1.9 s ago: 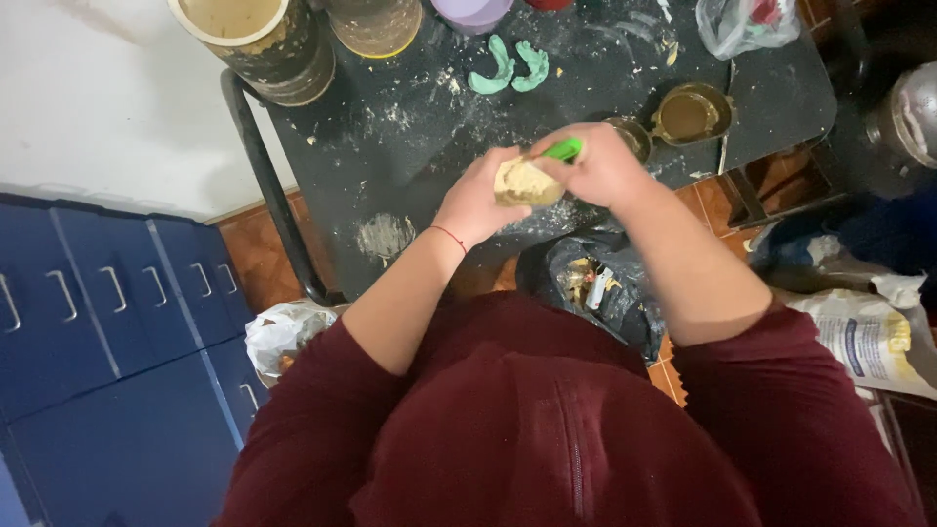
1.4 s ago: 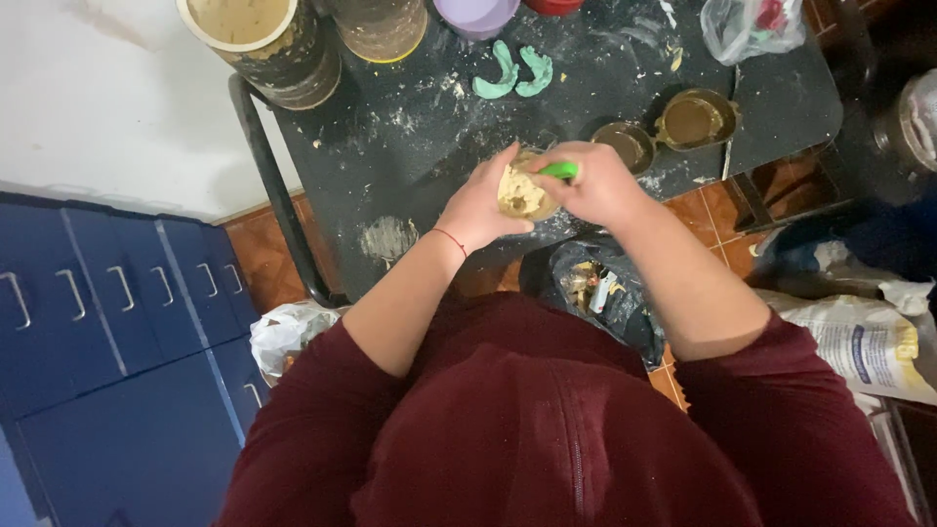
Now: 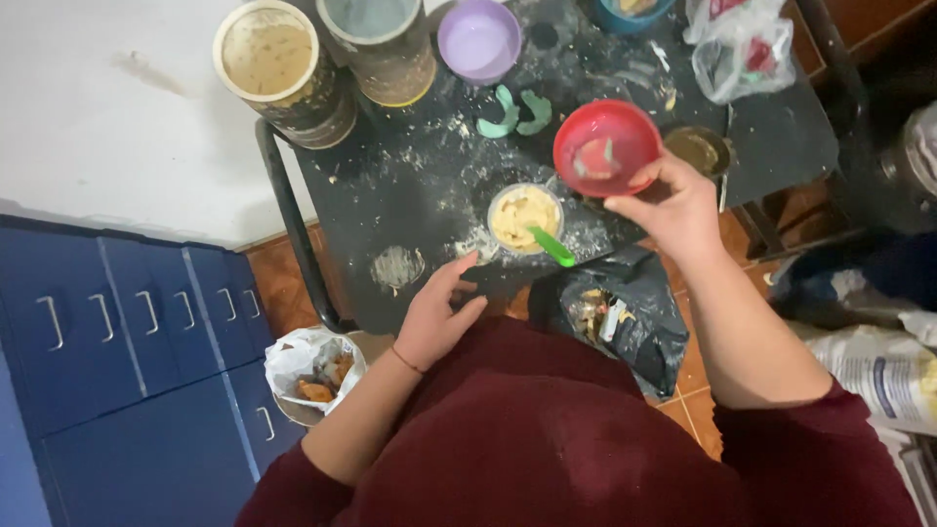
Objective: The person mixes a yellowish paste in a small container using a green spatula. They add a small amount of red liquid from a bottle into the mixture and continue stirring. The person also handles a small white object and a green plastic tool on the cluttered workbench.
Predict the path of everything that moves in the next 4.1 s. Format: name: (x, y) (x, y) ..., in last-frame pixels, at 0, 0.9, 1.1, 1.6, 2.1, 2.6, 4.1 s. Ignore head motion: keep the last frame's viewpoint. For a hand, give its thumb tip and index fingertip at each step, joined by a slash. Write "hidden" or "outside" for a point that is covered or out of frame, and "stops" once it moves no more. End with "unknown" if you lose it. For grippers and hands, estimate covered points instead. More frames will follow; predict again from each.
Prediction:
red bowl containing a denture: (606, 149) (597, 197) (597, 197) (596, 200) (608, 180) (574, 30) (525, 36)
left hand: (482, 304)/(473, 254) (496, 311)/(488, 260) (495, 311)/(487, 260) (496, 311)/(489, 261) (494, 309)/(486, 262) (439, 309)/(426, 263) (534, 264)/(510, 180)
right hand: (611, 201)/(636, 188) (605, 241)/(632, 229) (607, 240)/(634, 229) (606, 243)/(631, 230) (620, 217)/(640, 211) (568, 77)/(595, 79) (549, 252)/(542, 240)

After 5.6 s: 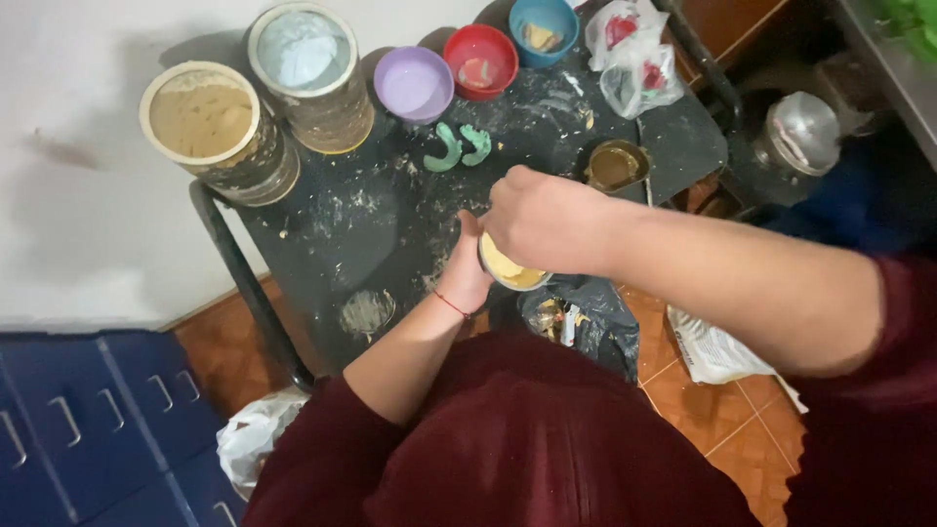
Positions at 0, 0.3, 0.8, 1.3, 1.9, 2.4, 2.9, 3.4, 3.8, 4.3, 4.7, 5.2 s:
clear mixing cup of yellow paste: (512, 261) (531, 237) (527, 203) (532, 209) (541, 209) (566, 211) (551, 204) (533, 192) (522, 185) (555, 189) (564, 194) (576, 203)
green spatula: hidden (536, 197) (560, 214) (555, 225) (576, 217) (594, 203) (583, 215) (553, 167) (550, 187) (575, 162) (599, 186) (596, 174)
left hand: (464, 212)/(518, 206) (508, 212)/(529, 192) (500, 194)/(513, 165) (495, 190)/(519, 169) (496, 189)/(526, 170) (513, 193)/(540, 173) (506, 183)/(536, 165) (487, 168)/(523, 156) (483, 161)/(520, 149) (505, 164)/(538, 150) (516, 169)/(551, 154) (522, 177)/(556, 164)
right hand: (530, 237)/(528, 227) (571, 203)/(562, 192) (572, 226)/(598, 226) (572, 232)/(592, 228) (588, 219)/(599, 215) (603, 211)/(621, 205) (608, 208)/(617, 205) (565, 182)/(584, 182) (573, 189)/(584, 189) (590, 178)/(608, 177) (610, 192)/(627, 189) (613, 194)/(630, 186)

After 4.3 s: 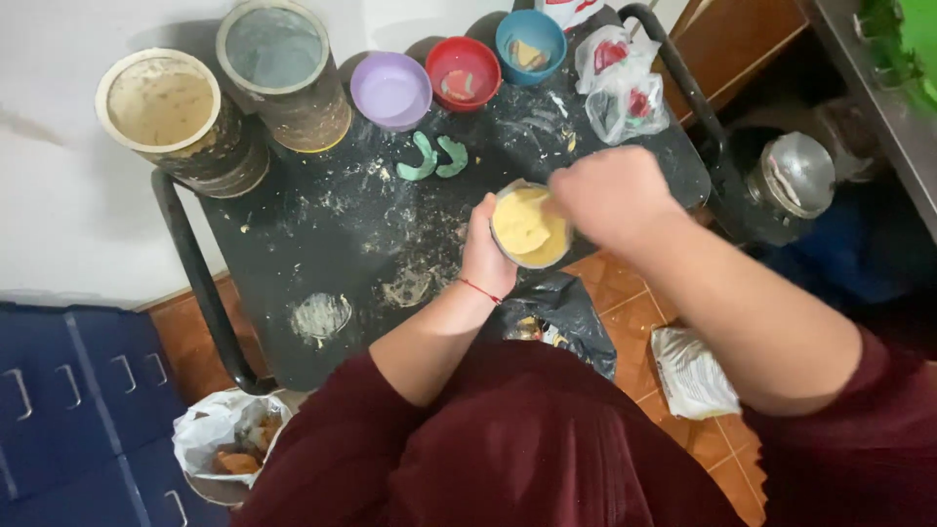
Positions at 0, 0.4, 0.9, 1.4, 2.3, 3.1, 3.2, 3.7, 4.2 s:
clear mixing cup of yellow paste: (530, 225) (536, 229) (547, 238) (538, 222) (541, 222) (548, 225) (552, 225) (542, 224) (538, 229)
green spatula: (546, 203) (567, 227) (563, 214) (556, 241) (561, 240) (592, 226) (590, 225) (588, 232) (614, 225)
left hand: (482, 196)/(517, 184) (493, 203)/(529, 188) (499, 210)/(534, 198) (499, 200)/(535, 189) (501, 197)/(537, 189) (498, 196)/(537, 183) (501, 194)/(541, 182) (493, 194)/(529, 180) (495, 194)/(534, 189)
right hand: (562, 218)/(581, 218) (582, 233)/(600, 230) (586, 234)/(603, 227) (584, 235)/(600, 231) (588, 233)/(607, 228) (618, 240)/(603, 217) (621, 245)/(596, 222) (619, 241)/(617, 239) (642, 245)/(635, 229)

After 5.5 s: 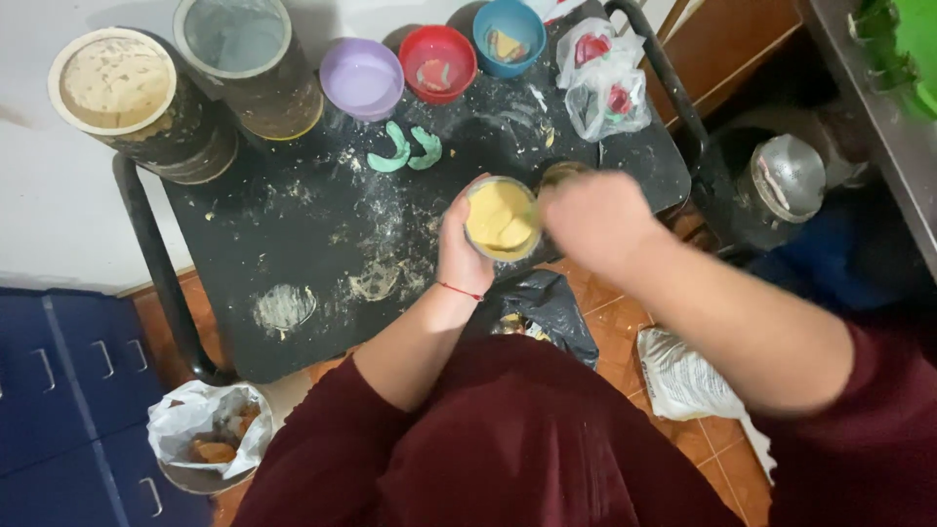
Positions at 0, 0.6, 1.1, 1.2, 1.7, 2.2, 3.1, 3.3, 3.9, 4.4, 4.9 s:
clear mixing cup of yellow paste: (502, 218) (496, 223) (505, 228) (492, 228) (501, 224) (496, 227) (463, 247) (423, 245) (327, 279) (452, 254) (446, 222)
green spatula: (534, 217) (525, 230) (522, 202) (519, 241) (533, 212) (535, 229) (537, 261) (539, 223) (468, 227) (442, 254) (468, 241)
small brass dental flask half: hidden hidden hidden hidden hidden hidden (498, 212) (498, 212) (460, 242) hidden hidden
left hand: (462, 201)/(488, 178) (453, 202)/(487, 184) (457, 204)/(494, 191) (453, 203)/(490, 188) (458, 202)/(493, 191) (454, 203)/(488, 192) (421, 219)/(458, 207) (372, 228)/(412, 211) (265, 286)/(308, 251) (407, 227)/(437, 205) (407, 213)/(418, 185)
right hand: (555, 220)/(560, 218) (551, 227)/(552, 225) (547, 224)/(554, 223) (547, 236)/(552, 235) (555, 228)/(561, 229) (565, 244)/(562, 228) (557, 258)/(557, 267) (560, 232)/(566, 240) (485, 268)/(477, 213) (481, 244)/(479, 231) (483, 241)/(504, 240)

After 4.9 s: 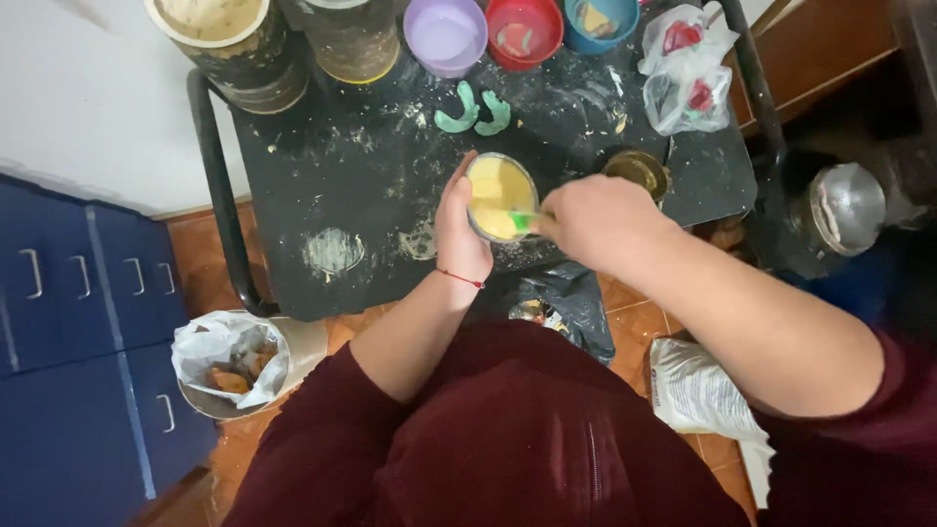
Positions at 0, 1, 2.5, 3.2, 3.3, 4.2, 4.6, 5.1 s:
clear mixing cup of yellow paste: (498, 198) (465, 190) (471, 185) (462, 190) (484, 197) (481, 181) (424, 184) (484, 201)
green spatula: (523, 221) (542, 205) (518, 210) (554, 205) (515, 195) (508, 221) (543, 219) (511, 198)
left hand: (461, 182)/(474, 155) (414, 179)/(453, 166) (416, 181)/(451, 165) (408, 172)/(439, 151) (436, 172)/(467, 149) (427, 170)/(456, 149) (370, 180)/(407, 161) (435, 172)/(464, 154)
right hand: (540, 223)/(560, 225) (561, 213)/(561, 233) (538, 220)/(536, 232) (557, 214)/(559, 196) (544, 208)/(540, 186) (527, 234)/(515, 228) (555, 234)/(551, 219) (539, 215)/(535, 191)

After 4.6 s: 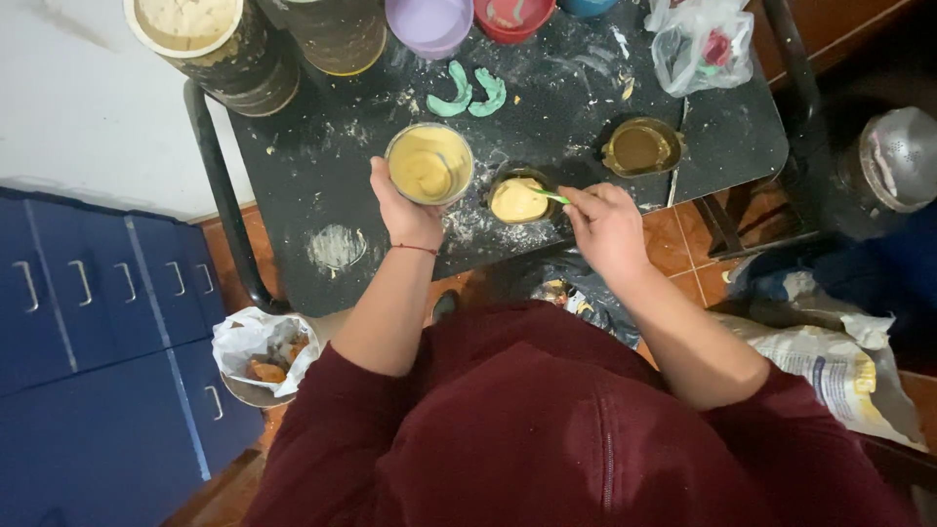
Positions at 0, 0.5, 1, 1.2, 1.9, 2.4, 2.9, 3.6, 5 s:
clear mixing cup of yellow paste: (429, 165) (488, 180) (506, 180) (504, 183) (497, 171) (413, 168) (420, 177) (425, 169) (491, 200)
green spatula: (550, 196) (512, 175) (519, 165) (522, 166) (507, 220) (546, 203) (544, 206) (562, 194) (527, 161)
left hand: (375, 164)/(411, 143) (436, 152)/(467, 132) (475, 163)/(492, 131) (479, 165)/(494, 133) (465, 164)/(479, 131) (364, 160)/(386, 135) (368, 167)/(390, 139) (377, 155)/(394, 133) (481, 178)/(490, 156)
right hand: (564, 211)/(559, 196) (542, 192)/(535, 167) (556, 199)/(539, 175) (560, 202)/(543, 179) (518, 236)/(505, 232) (561, 213)/(552, 193) (564, 216)/(547, 196) (580, 210)/(573, 188) (573, 172)/(539, 145)

